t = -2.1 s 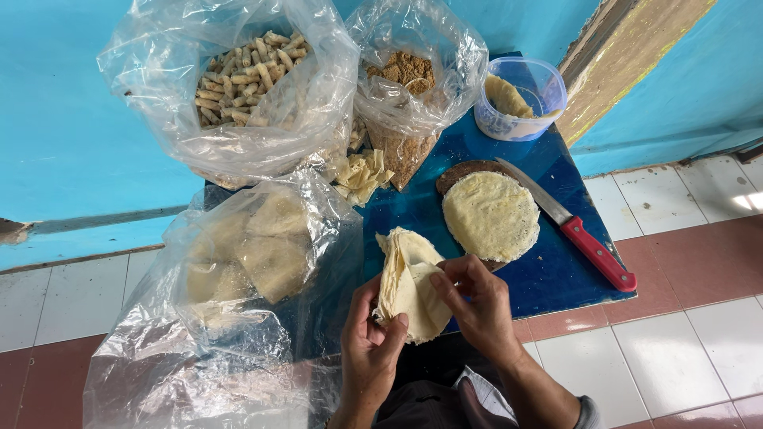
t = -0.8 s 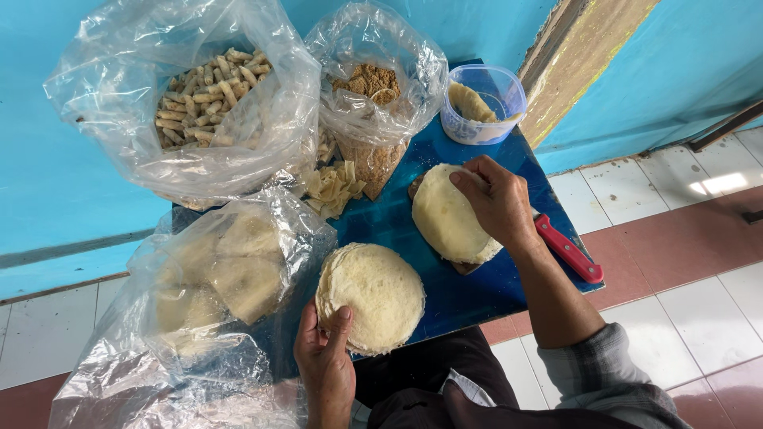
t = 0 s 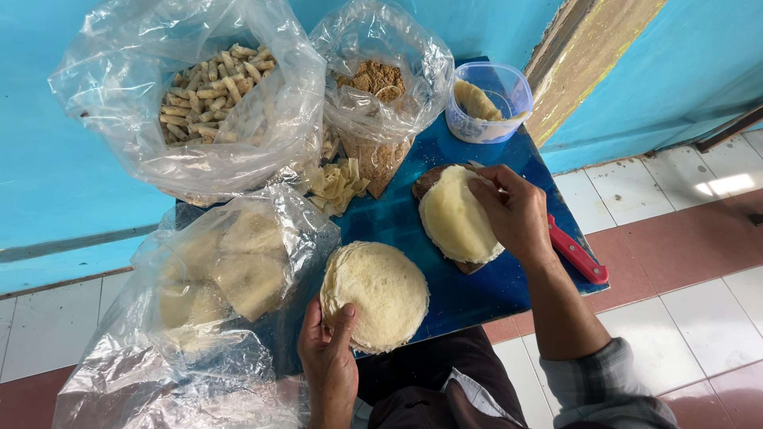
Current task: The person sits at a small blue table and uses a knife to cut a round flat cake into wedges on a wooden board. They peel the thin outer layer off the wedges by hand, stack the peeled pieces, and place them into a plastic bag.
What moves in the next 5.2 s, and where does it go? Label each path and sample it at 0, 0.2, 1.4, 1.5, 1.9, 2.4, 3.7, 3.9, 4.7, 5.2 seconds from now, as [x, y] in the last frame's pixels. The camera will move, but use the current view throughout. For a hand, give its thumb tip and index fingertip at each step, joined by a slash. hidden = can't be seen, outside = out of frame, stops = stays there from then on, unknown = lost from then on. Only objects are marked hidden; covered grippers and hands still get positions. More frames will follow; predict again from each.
stack of round thin wrappers: [376, 296] [377, 295] [381, 295] [383, 295] [384, 290] [386, 289] [376, 288] [372, 288] [371, 318] [359, 325]
thin round pale wrapper: hidden hidden hidden hidden [394, 282] [397, 281] [398, 284] [395, 286] [431, 271] [454, 220]
left hand: [347, 306]/[338, 284] [349, 306]/[342, 285] [357, 305]/[347, 282] [357, 306]/[351, 282] [363, 311]/[360, 280] [370, 308]/[363, 276] [384, 318]/[359, 276] [376, 309]/[356, 275] [345, 328]/[333, 289] [336, 332]/[325, 293]
right hand: [476, 186]/[480, 177] [474, 179]/[476, 173] [479, 222]/[487, 205] [425, 291]/[424, 270] [390, 332]/[393, 314] [397, 342]/[401, 320] [386, 298]/[392, 289] [382, 289]/[384, 280] [439, 227]/[446, 220] [461, 184]/[468, 179]

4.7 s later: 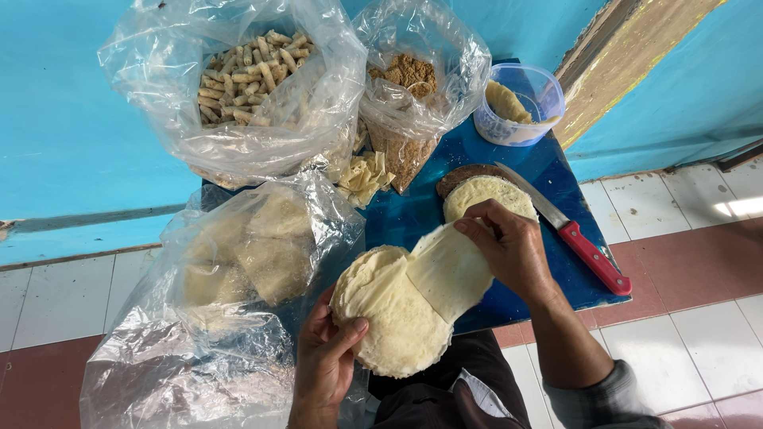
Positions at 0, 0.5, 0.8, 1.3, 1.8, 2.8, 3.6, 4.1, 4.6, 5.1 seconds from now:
thin round pale wrapper: [451, 269] [473, 222] [485, 211] [484, 217] stops
thin round pale wrapper: hidden hidden hidden hidden hidden hidden [409, 299] [418, 301] [436, 289] [493, 219]
left hand: [360, 320]/[349, 281] [351, 324]/[341, 284] [351, 324]/[342, 285] [353, 323]/[341, 284] [355, 321]/[346, 284] [370, 318]/[359, 279] [373, 313]/[378, 286] [390, 321]/[375, 288] [370, 319]/[356, 288] [355, 315]/[340, 287]
right hand: [461, 226]/[468, 219] [485, 185]/[492, 181] [508, 170]/[512, 169] [515, 201]/[525, 184] [530, 212]/[539, 196] [492, 256]/[495, 248] [404, 355]/[412, 322] [428, 294]/[425, 291] [434, 274]/[436, 268] [479, 208]/[482, 198]

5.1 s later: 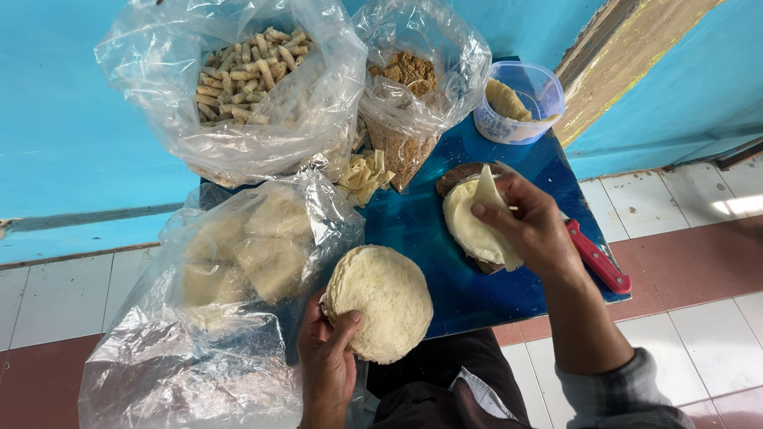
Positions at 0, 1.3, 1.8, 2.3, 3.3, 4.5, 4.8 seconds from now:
stack of round thin wrappers: [379, 303] [382, 303] [390, 302] [391, 288] [398, 290] [402, 296] [400, 299]
thin round pale wrapper: hidden hidden hidden [400, 277] [408, 281] [412, 286] [411, 289]
left hand: [354, 314]/[339, 286] [359, 316]/[343, 286] [368, 311]/[354, 281] [371, 312]/[366, 279] [380, 318]/[378, 296] [398, 328]/[386, 300] [397, 328]/[384, 298]
right hand: [479, 206]/[481, 197] [525, 199]/[521, 185] [464, 239]/[466, 223] [399, 343]/[395, 320] [395, 345]/[411, 318] [416, 332]/[415, 320] [419, 323]/[420, 319]

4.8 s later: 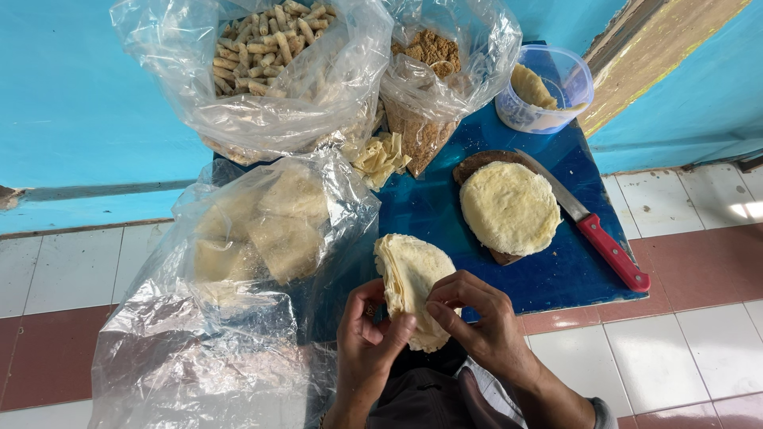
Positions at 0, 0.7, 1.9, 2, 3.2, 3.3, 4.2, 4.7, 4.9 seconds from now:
stack of round thin wrappers: [411, 286] [414, 280] [415, 278] [415, 281] [408, 277] [407, 277] [403, 279] [403, 273] [412, 263]
left hand: [408, 315]/[394, 284] [406, 310]/[391, 275] [412, 310]/[396, 274] [412, 310]/[396, 274] [409, 304]/[382, 259] [408, 302]/[381, 259] [412, 303]/[389, 260] [403, 287]/[387, 250] [421, 305]/[390, 248]
right hand: [430, 312]/[431, 307] [418, 337]/[431, 311] [417, 330]/[433, 301] [420, 328]/[433, 302] [431, 283]/[423, 283] [424, 313]/[423, 286] [425, 285]/[419, 263] [424, 311]/[428, 298] [421, 284]/[425, 279]

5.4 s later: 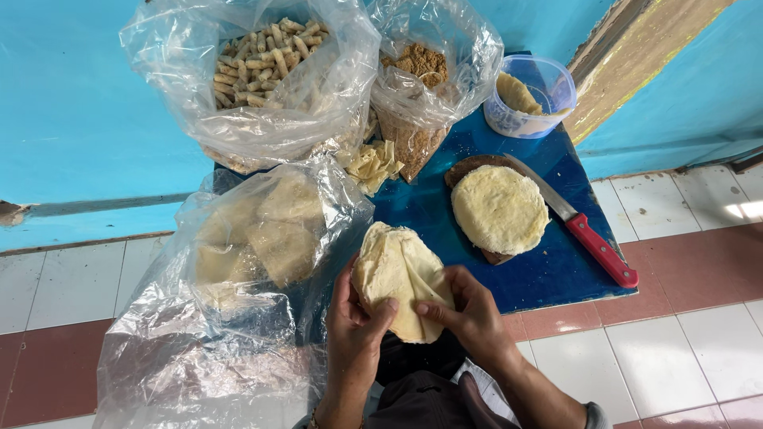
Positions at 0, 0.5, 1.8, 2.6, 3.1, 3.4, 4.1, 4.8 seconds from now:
stack of round thin wrappers: [393, 279] [385, 305] [398, 279] stops
thin round pale wrapper: [420, 286] [431, 296] [437, 184] [531, 199] [501, 205] [500, 206] [508, 209] [508, 209]
left hand: [393, 299]/[368, 252] [377, 315]/[363, 261] [361, 269]/[377, 220] [500, 193]/[496, 187] [474, 167]/[470, 165] [470, 169]/[467, 160] [364, 346]/[360, 333] [369, 307]/[373, 304]
right hand: [420, 309]/[427, 288] [435, 289]/[442, 266] [433, 184]/[429, 163] [549, 193]/[546, 188] [505, 173]/[513, 166] [502, 175]/[510, 166] [396, 348]/[396, 322] [380, 318]/[390, 300]

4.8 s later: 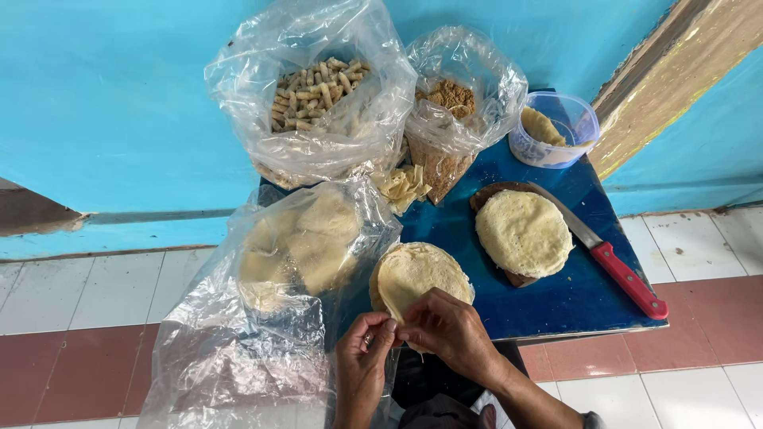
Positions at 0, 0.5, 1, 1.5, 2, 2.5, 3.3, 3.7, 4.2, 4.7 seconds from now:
thin round pale wrapper: [421, 284] [415, 303] [410, 292] [454, 274] [471, 235] [513, 237] [529, 257] [515, 235] stops
left hand: [392, 323]/[396, 321] [391, 319]/[390, 319] [405, 324]/[385, 298] [397, 325]/[396, 299] [431, 304]/[411, 255] [522, 225]/[528, 214] [495, 241]/[503, 232] [492, 210]/[482, 225] [494, 216]/[487, 226] [480, 222]/[470, 223]
right hand: [403, 335]/[413, 319] [416, 314]/[418, 310] [406, 317]/[418, 276] [456, 240]/[464, 229] [461, 225]/[467, 213] [528, 250]/[526, 236] [561, 247]/[551, 250] [533, 203]/[540, 209] [529, 197]/[538, 201] [520, 203]/[536, 192]

